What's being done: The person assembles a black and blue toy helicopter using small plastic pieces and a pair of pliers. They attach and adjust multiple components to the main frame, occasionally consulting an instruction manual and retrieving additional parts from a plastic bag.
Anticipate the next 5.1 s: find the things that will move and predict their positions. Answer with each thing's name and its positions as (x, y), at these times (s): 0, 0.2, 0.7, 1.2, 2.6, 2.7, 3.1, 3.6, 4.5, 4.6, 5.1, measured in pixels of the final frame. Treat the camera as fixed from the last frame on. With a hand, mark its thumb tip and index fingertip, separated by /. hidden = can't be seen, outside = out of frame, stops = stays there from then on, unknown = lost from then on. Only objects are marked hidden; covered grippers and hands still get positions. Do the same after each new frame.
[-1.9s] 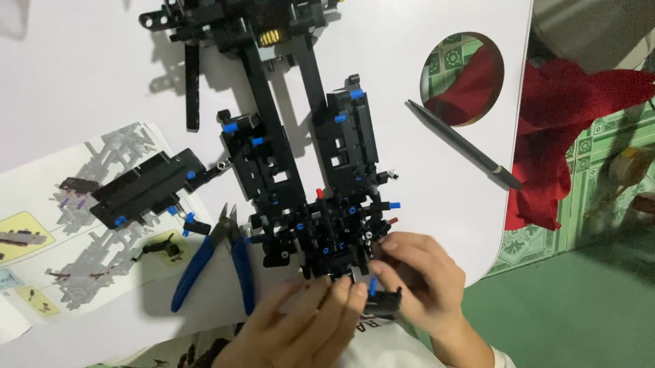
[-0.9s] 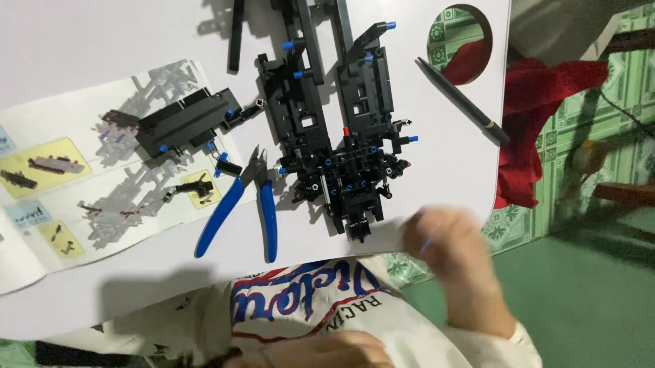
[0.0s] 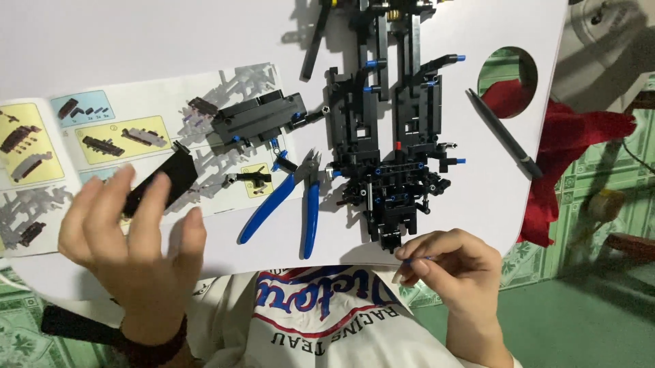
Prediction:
black connector with blue pins: (285, 164) (285, 164) (287, 158) (363, 239) (361, 287) (370, 288) (381, 278) (385, 268) (376, 267) (376, 268) (370, 270)
blue pin: (407, 262) hidden hidden hidden hidden hidden hidden hidden hidden hidden (396, 250)
left hand: (197, 204)/(165, 177) (227, 200)/(225, 195) (295, 166)/(279, 146) (355, 248)/(353, 225) (358, 300)/(383, 279) (365, 301)/(387, 275) (380, 286)/(403, 264) (366, 273)/(406, 258) (389, 287)/(388, 250) (386, 287)/(387, 251) (377, 290)/(375, 256)
right hand: (415, 266)/(424, 260) (413, 260)/(421, 257) (419, 255)/(422, 242) (396, 263)/(385, 249) (368, 284)/(359, 287) (378, 288)/(367, 283) (384, 284)/(375, 271) (381, 277)/(384, 261) (378, 273)/(375, 256) (377, 277)/(373, 256) (389, 267)/(389, 236)

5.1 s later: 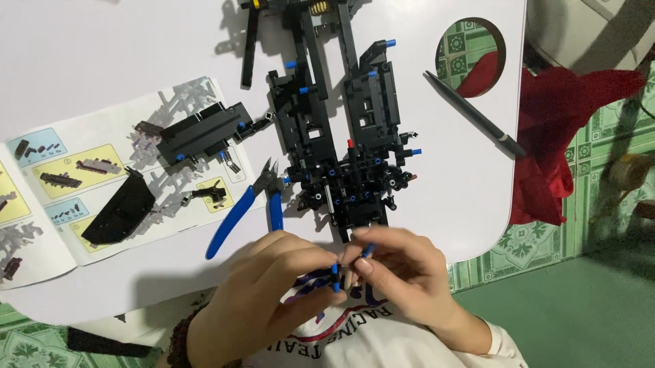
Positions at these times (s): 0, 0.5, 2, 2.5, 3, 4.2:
black connector with blue pins: (333, 277) (215, 245) (202, 203) (202, 203) (202, 203) hidden
blue pin: (367, 250) (322, 271) (271, 318) (341, 244) (401, 181) (399, 188)
left hand: (341, 298)/(334, 262) (234, 259)/(211, 234) (205, 229)/(194, 208) (354, 260)/(361, 262) (395, 179)/(410, 169) (400, 177)/(398, 185)
right hand: (362, 269)/(357, 237) (329, 287)/(312, 250) (282, 325)/(266, 318) (373, 276)/(384, 246) (399, 213)/(408, 192) (392, 209)/(399, 196)

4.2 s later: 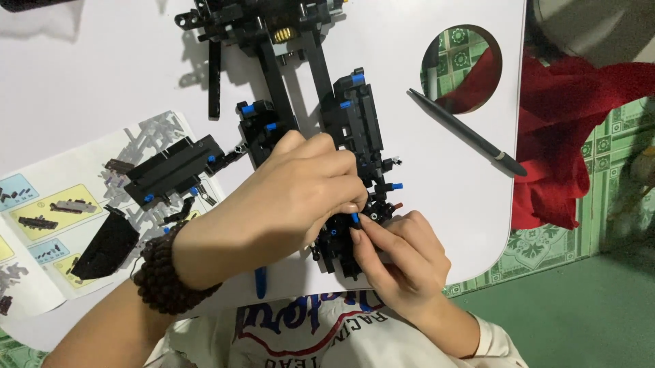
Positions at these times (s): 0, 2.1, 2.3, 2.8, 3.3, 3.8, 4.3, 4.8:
black connector with blue pins: hidden (205, 288) (223, 320) (266, 303) (266, 324) (264, 344) (279, 339) (282, 339)
blue pin: (355, 218) (321, 234) stops
left hand: (354, 207)/(354, 213) (189, 306)/(165, 312) (203, 349)/(183, 347) (175, 364)/(182, 324) (227, 365)/(233, 351) (245, 364)/(257, 357) (264, 361)/(271, 345) (273, 364)/(273, 359)
right hand: (356, 233)/(360, 221) (393, 315)/(382, 313) (271, 344)/(261, 319) (267, 333)/(263, 324) (275, 342)/(273, 333) (268, 359)/(275, 352) (284, 364)/(284, 351) (282, 353)/(295, 352)

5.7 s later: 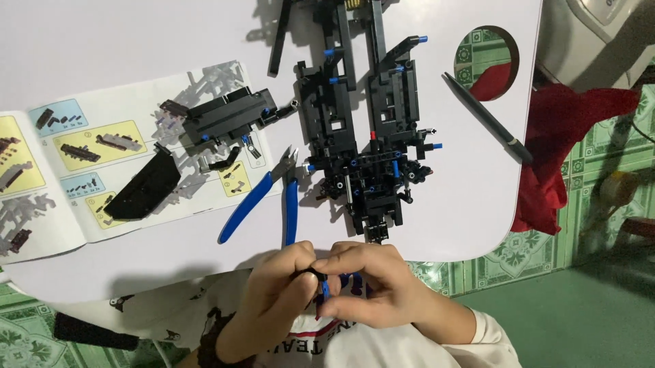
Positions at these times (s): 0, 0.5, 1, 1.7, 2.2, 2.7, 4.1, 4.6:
black connector with blue pins: (318, 280) (314, 275) (297, 275) (328, 288) (328, 287) (322, 281) (334, 278) (368, 266)
left hand: (315, 280)/(318, 291) (315, 282)/(313, 288) (284, 284)/(283, 289) (319, 300)/(325, 294) (320, 302)/(319, 299) (313, 297)/(311, 298) (317, 279)/(330, 270) (361, 270)/(375, 254)
right hand: (323, 312)/(319, 273) (322, 298)/(330, 285) (348, 272)/(328, 278) (341, 281)/(307, 270) (340, 287)/(315, 266) (335, 280)/(322, 265) (334, 289)/(338, 254) (362, 280)/(384, 267)

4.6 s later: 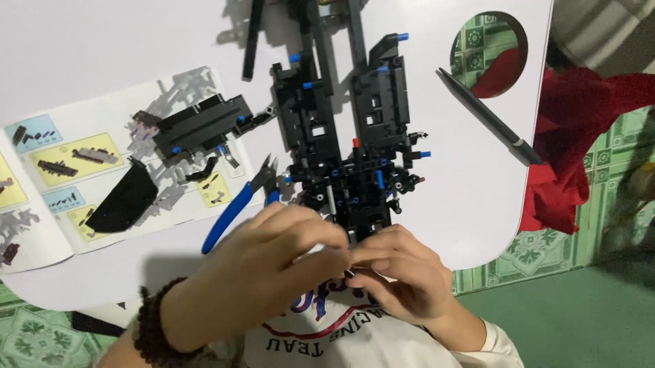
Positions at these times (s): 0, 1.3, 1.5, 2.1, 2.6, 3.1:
left hand: (336, 277)/(350, 261) (335, 189)/(338, 187) (347, 192)/(342, 193) (346, 200)/(342, 199) (341, 201)/(350, 198) (357, 188)/(349, 188)
right hand: (347, 283)/(369, 271) (350, 231)/(357, 212) (347, 229)/(357, 212) (349, 229)/(356, 216) (352, 229)/(360, 217) (353, 223)/(362, 211)

